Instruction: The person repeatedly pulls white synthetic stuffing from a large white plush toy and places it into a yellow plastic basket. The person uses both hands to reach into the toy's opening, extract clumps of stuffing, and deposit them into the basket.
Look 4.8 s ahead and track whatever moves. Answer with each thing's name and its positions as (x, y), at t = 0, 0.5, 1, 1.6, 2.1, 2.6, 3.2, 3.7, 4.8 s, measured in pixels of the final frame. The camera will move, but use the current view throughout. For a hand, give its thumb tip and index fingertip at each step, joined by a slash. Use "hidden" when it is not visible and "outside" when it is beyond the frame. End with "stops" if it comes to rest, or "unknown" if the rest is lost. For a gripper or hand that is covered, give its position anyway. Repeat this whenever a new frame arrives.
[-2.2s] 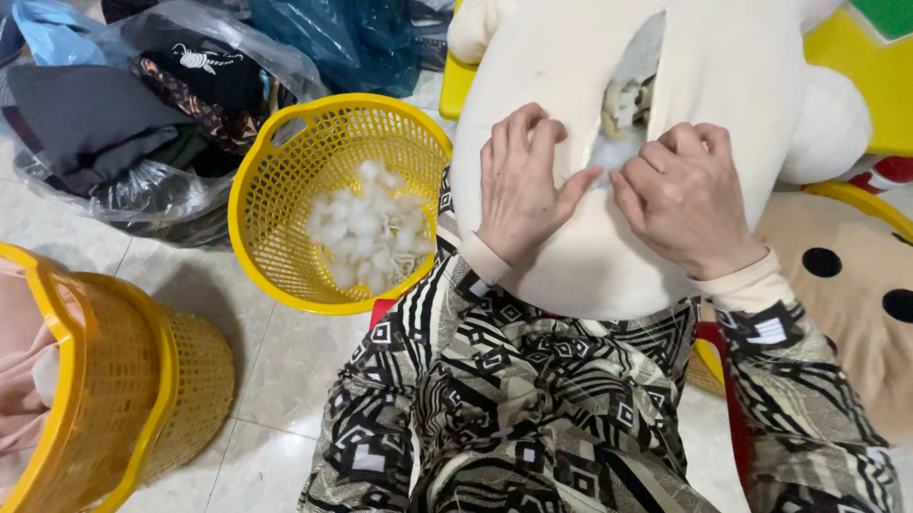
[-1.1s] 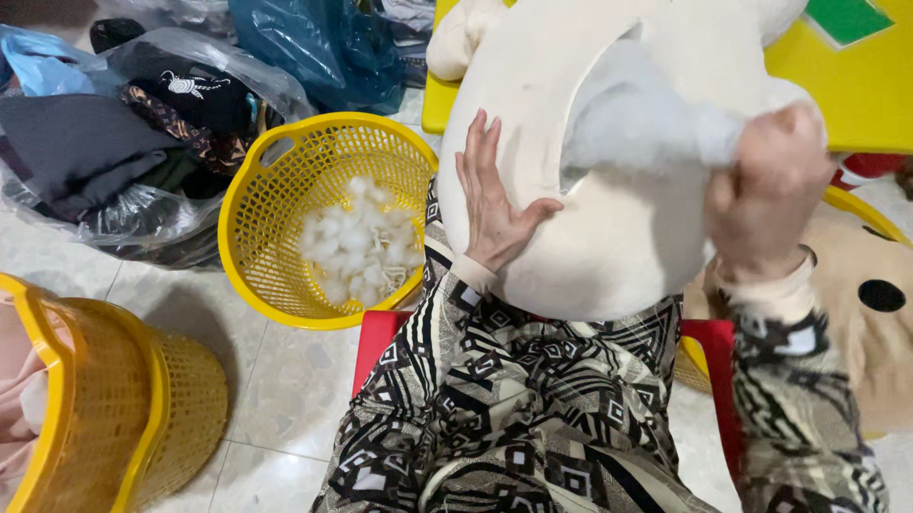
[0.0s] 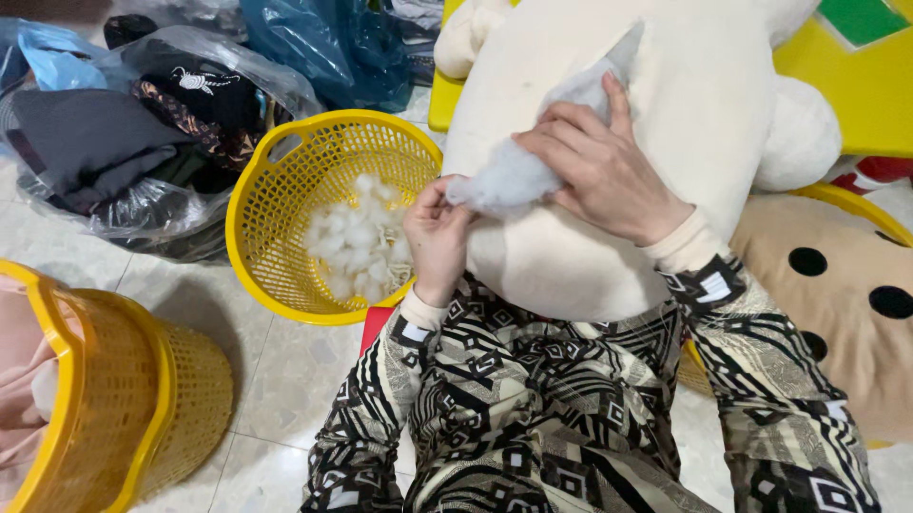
large white plush toy: (613, 143) (620, 132) (592, 154) (592, 154) (592, 154) (592, 154) (592, 154) (592, 154) (639, 127)
white stuffing clump: (511, 178) (508, 177) (256, 220) (297, 217) (294, 227) (229, 230) (227, 227) (325, 235) hidden
left hand: (481, 194)/(474, 168) (466, 183)/(475, 165) (267, 239)/(195, 193) (314, 239)/(267, 191) (298, 237)/(296, 216) (257, 237)/(249, 232) (232, 249)/(206, 221) (349, 266)/(300, 218) (581, 142)/(595, 98)
right hand: (549, 191)/(519, 133) (525, 178)/(520, 152) (495, 236)/(467, 179) (334, 217)/(321, 188) (303, 207)/(304, 206) (314, 155)/(302, 150) (371, 250)/(324, 178) (401, 289)/(378, 230) (695, 82)/(646, 2)

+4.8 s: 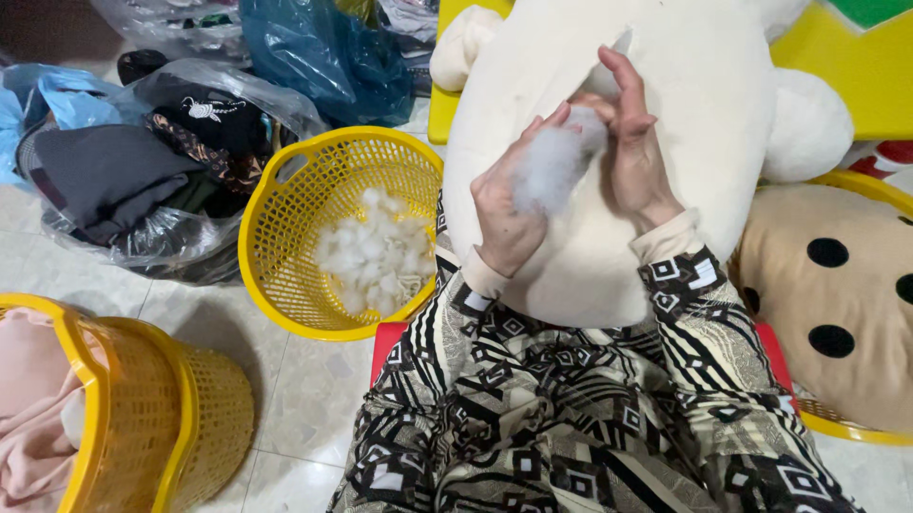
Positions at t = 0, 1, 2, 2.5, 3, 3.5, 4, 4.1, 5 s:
large white plush toy: (613, 150) (555, 173) stops
white stuffing clump: (553, 164) (335, 255) (240, 298) (302, 277) (334, 279) (392, 235) (385, 244) (378, 244) (272, 288)
left hand: (554, 174)/(562, 132) (341, 273)/(231, 227) (236, 308)/(209, 292) (257, 293)/(251, 262) (256, 282)/(280, 251) (269, 266)/(227, 244) (326, 258)/(340, 227) (345, 262)/(353, 230) (235, 278)/(259, 264)
right hand: (651, 116)/(602, 38) (343, 292)/(319, 242) (350, 259)/(317, 220) (292, 299)/(289, 220) (338, 278)/(309, 270) (364, 252)/(359, 238) (364, 262)/(366, 215) (356, 273)/(361, 208) (341, 212)/(340, 200)

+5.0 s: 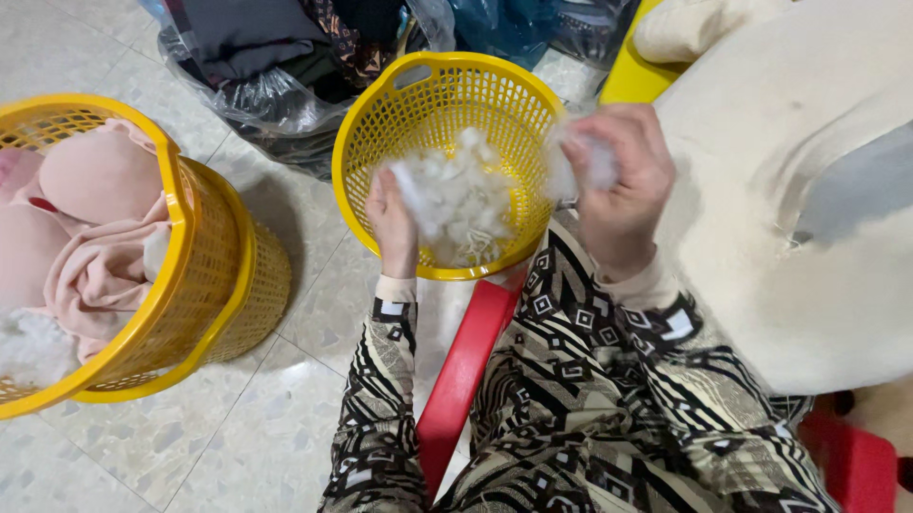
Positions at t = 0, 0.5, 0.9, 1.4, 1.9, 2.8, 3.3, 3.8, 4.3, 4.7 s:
large white plush toy: (785, 200) (785, 200) (785, 200) (785, 200) (785, 200) (861, 185) (839, 183) (813, 185) stops
white stuffing clump: (414, 197) (376, 168) (464, 185) (327, 196) (428, 205) hidden hidden hidden hidden hidden
white stuffing clump: hidden hidden hidden hidden hidden (842, 163) outside (761, 295) (583, 197) (545, 218)
left hand: (386, 173)/(407, 169) (378, 169)/(372, 154) (456, 183)/(450, 165) (328, 208)/(323, 199) (409, 212)/(370, 166) (760, 213)/(747, 116) (800, 269)/(800, 150) (662, 217)/(659, 152) (583, 230)/(553, 160) (543, 261)/(523, 170)
right hand: (566, 150)/(575, 137) (501, 232)/(498, 167) (485, 204)/(508, 145) (504, 201)/(512, 187) (516, 210)/(555, 134) (815, 189)/(894, 123) outside (805, 315)/(844, 299) (640, 272)/(647, 222) (576, 202)/(574, 175)

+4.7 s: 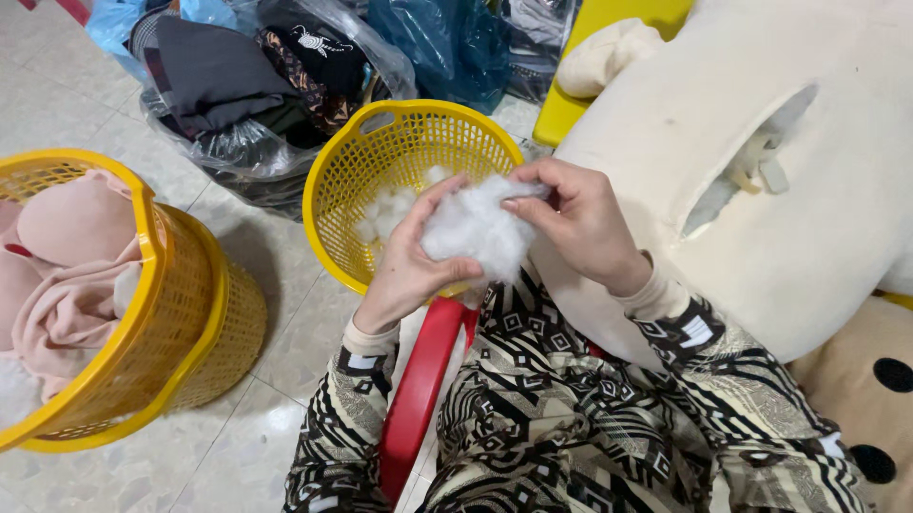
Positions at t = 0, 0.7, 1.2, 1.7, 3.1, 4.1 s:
white stuffing clump: (481, 225) (448, 230) (288, 222) (384, 196) (509, 216) (473, 225)
left hand: (481, 263)/(459, 184) (450, 247)/(454, 246) (303, 217)/(304, 207) (367, 192)/(359, 161) (415, 254)/(378, 212) (476, 246)/(480, 239)
right hand: (506, 209)/(503, 185) (466, 176)/(470, 170) (481, 106)/(500, 71) (426, 194)/(448, 100) (501, 208)/(508, 181) (488, 205)/(485, 202)

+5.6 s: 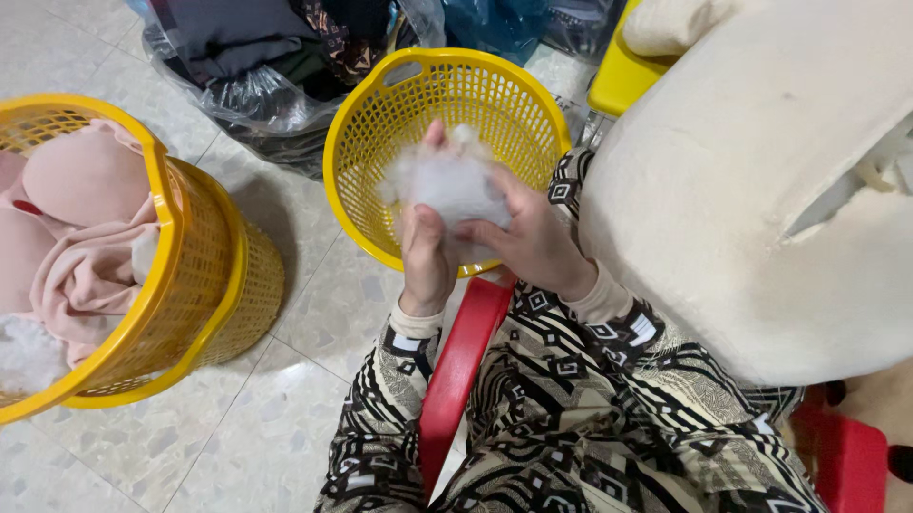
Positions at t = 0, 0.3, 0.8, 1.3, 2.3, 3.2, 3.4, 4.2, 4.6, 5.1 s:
white stuffing clump: (451, 188) (470, 212) (520, 204) (530, 199) (510, 219) (409, 278) (406, 268) (385, 251) (529, 205) (510, 217)
left hand: (433, 202)/(434, 136) (465, 197)/(482, 194) (340, 184)/(351, 170) (442, 214)/(405, 179) (488, 235)/(504, 221) (401, 282)/(418, 272) (398, 272)/(415, 261) (331, 251)/(374, 233) (430, 227)/(384, 170) (499, 227)/(494, 196)
right hand: (458, 237)/(470, 168) (472, 230)/(476, 219) (527, 205)/(525, 193) (532, 197)/(529, 179) (538, 198)/(526, 189) (470, 186)/(512, 85) (470, 177)/(517, 68) (497, 204)/(494, 206) (533, 191)/(528, 194) (523, 206)/(522, 196)

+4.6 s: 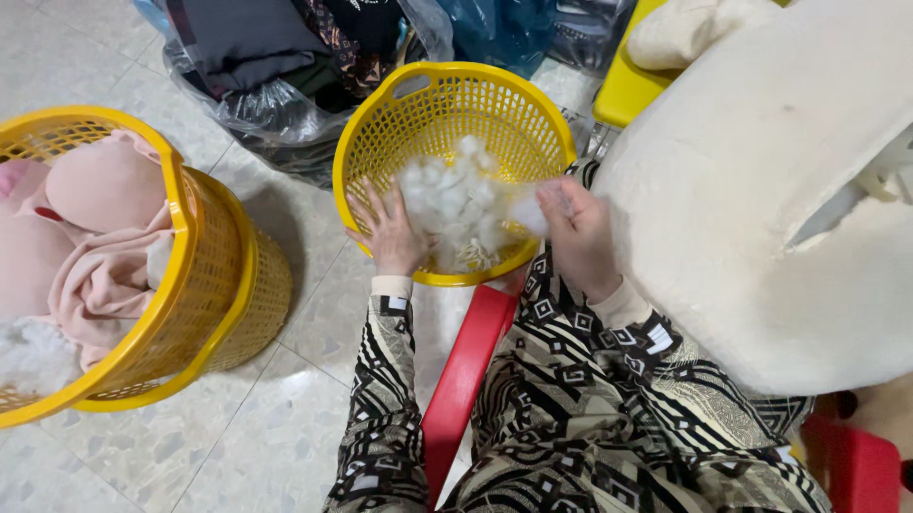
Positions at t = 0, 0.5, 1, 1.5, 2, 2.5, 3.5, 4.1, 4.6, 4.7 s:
large white plush toy: (778, 192) (778, 192) (778, 192) (778, 192) (778, 192) (806, 191) (848, 173) (838, 184) (908, 179) (908, 179)
white stuffing clump: (536, 208) (517, 220) (491, 207) (466, 204) hidden hidden hidden hidden hidden hidden
white stuffing clump: hidden hidden hidden hidden hidden hidden hidden (807, 242) (658, 181) (590, 163)
left hand: (437, 229)/(393, 173) (506, 230)/(501, 199) (468, 203)/(473, 193) (364, 193)/(384, 169) (565, 178)/(540, 116) (798, 170)/(792, 158) (763, 117)/(767, 85) (717, 113)/(722, 80) (636, 203)/(636, 135) (584, 180)/(571, 132)
right hand: (540, 195)/(536, 198) (531, 209)/(529, 199) (519, 231)/(506, 204) (497, 238)/(493, 152) (745, 200)/(869, 130) (816, 189)/(888, 141) (777, 85)/(800, 46) (848, 262)/(841, 249) (676, 233)/(686, 200) (613, 230)/(624, 188)

